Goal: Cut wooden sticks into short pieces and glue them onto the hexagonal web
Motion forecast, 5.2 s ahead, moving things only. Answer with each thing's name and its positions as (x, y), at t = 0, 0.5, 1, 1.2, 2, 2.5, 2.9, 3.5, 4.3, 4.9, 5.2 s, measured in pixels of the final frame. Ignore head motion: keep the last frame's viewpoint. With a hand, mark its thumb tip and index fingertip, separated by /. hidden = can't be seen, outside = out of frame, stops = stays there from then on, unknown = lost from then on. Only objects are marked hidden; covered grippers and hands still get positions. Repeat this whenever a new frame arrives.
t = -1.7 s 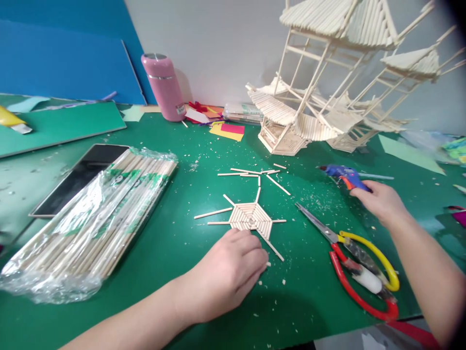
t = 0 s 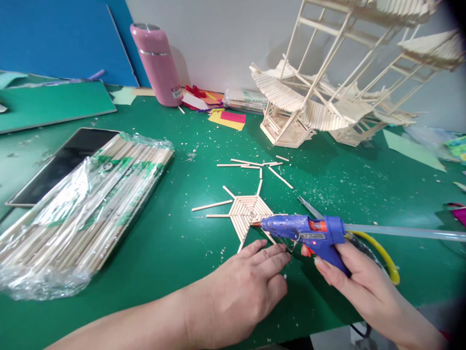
blue hot glue gun: (315, 235) (315, 234) (318, 233) (318, 233) (315, 234) (317, 234) (325, 231) (324, 234) (327, 233) (356, 181) (341, 182)
left hand: (275, 296)/(280, 298) (275, 299)/(277, 298) (275, 299)/(277, 296) (275, 300)/(277, 296) (275, 300)/(278, 297) (274, 300)/(278, 296) (274, 298)/(279, 295) (274, 301)/(280, 297) (273, 299)/(279, 296) (276, 290)/(275, 295) (262, 243)/(265, 248)
right hand: (317, 264)/(304, 240) (317, 265)/(305, 240) (317, 263)/(305, 240) (319, 263)/(306, 239) (316, 261)/(305, 241) (321, 262)/(308, 241) (328, 261)/(316, 247) (325, 270)/(314, 239) (329, 271)/(318, 242) (356, 202)/(348, 193) (351, 191)/(352, 179)

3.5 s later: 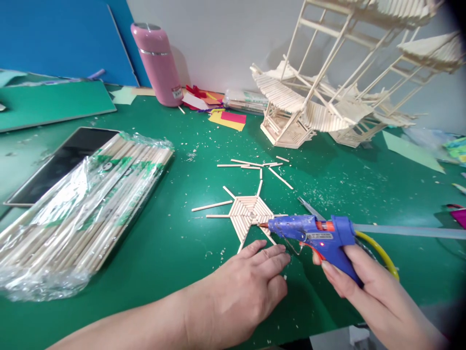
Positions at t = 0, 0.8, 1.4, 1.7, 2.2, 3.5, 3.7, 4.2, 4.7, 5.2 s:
blue hot glue gun: (324, 235) (328, 234) (355, 182) (339, 183) (343, 185) stops
short wooden stick piece: hidden hidden hidden (266, 241) (264, 238) (252, 225) (252, 225) (252, 225) (256, 225) hidden
left hand: (274, 302)/(280, 299) (273, 301)/(279, 297) (276, 291)/(275, 296) (262, 244)/(265, 249) (260, 242)/(268, 248) (242, 217)/(247, 211) (242, 218)/(248, 212) (244, 218)/(248, 211) (252, 225)/(255, 224) (257, 224)/(259, 229)
right hand: (326, 271)/(314, 239) (329, 272)/(318, 243) (356, 203)/(348, 194) (351, 192)/(352, 180) (275, 243)/(266, 241) (265, 225)/(255, 223) (266, 226)/(255, 227) (265, 227)/(255, 226) (273, 226)/(272, 220) (267, 228)/(269, 222)

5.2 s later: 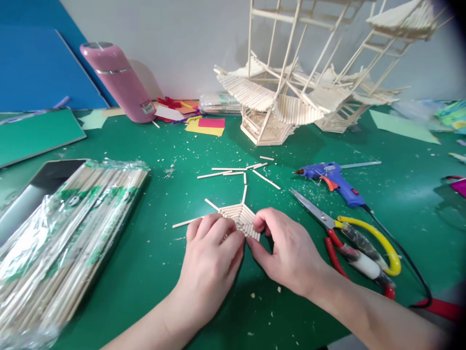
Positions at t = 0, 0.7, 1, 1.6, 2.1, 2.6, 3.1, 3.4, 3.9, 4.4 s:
right hand: (255, 239)/(256, 233) (254, 239)/(257, 230) (254, 238)/(256, 231) (272, 215)/(275, 221) (251, 239)/(245, 242) (251, 236)/(250, 244) (249, 236)/(251, 246) (248, 236)/(250, 246) (249, 234)/(246, 241) (259, 232)/(256, 225)

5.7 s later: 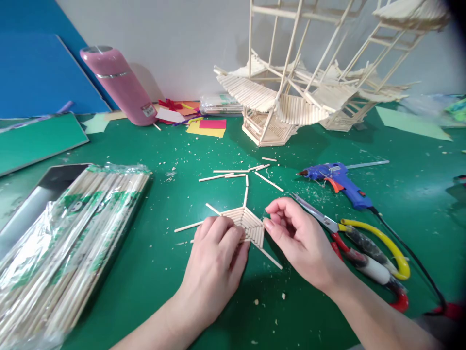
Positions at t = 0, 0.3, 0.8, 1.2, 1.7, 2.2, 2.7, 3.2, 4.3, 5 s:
hexagonal wooden stick web: (242, 227) (242, 227) (243, 227) (243, 227) (240, 234) (238, 235) (241, 228) (241, 224) (241, 224) (242, 227)
left hand: (245, 241)/(246, 242) (246, 242)/(248, 242) (246, 241)/(249, 242) (250, 244)/(249, 235) (216, 230)/(216, 239) (242, 251)/(240, 225) (237, 244)/(244, 230) (233, 243)/(243, 227) (234, 244)/(244, 229) (238, 247)/(244, 227)
right hand: (267, 224)/(267, 218) (271, 218)/(264, 209) (272, 221)/(259, 214) (272, 219)/(261, 210) (297, 202)/(299, 206) (266, 244)/(260, 217) (260, 249)/(256, 220) (258, 245)/(256, 215) stops

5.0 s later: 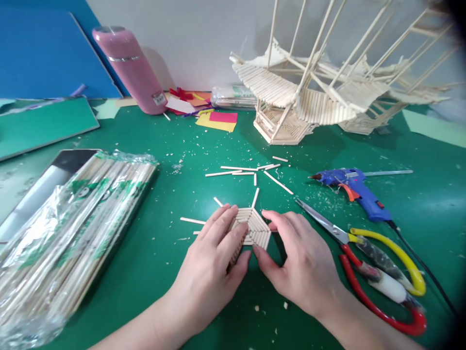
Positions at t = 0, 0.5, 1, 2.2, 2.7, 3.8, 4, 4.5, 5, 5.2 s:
left hand: (242, 249)/(250, 229) (242, 252)/(251, 227) (240, 253)/(248, 227) (236, 255)/(246, 227) (231, 254)/(245, 224) (237, 254)/(245, 226) (241, 248)/(246, 220) (242, 244)/(247, 220) unknown
right hand: (261, 246)/(263, 215) (272, 245)/(268, 247) (287, 231)/(293, 246) (248, 248)/(250, 252) (249, 246)/(249, 251) (257, 250)/(255, 248) (264, 248)/(259, 245) stops

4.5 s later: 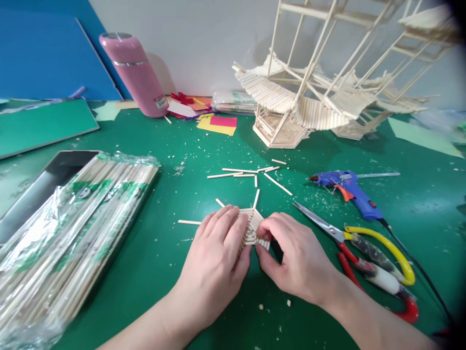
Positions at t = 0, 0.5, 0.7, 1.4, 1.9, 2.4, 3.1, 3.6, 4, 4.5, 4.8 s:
long wooden stick: (192, 223) (192, 223) (192, 223) (192, 223) (192, 223) (192, 223) (192, 223) (208, 226) (206, 226) (214, 233) (333, 304)
right hand: (264, 247)/(261, 243) (266, 246)/(262, 243) (265, 248)/(263, 243) (265, 248)/(262, 243) (264, 247)/(262, 243) (284, 221)/(288, 213) unknown

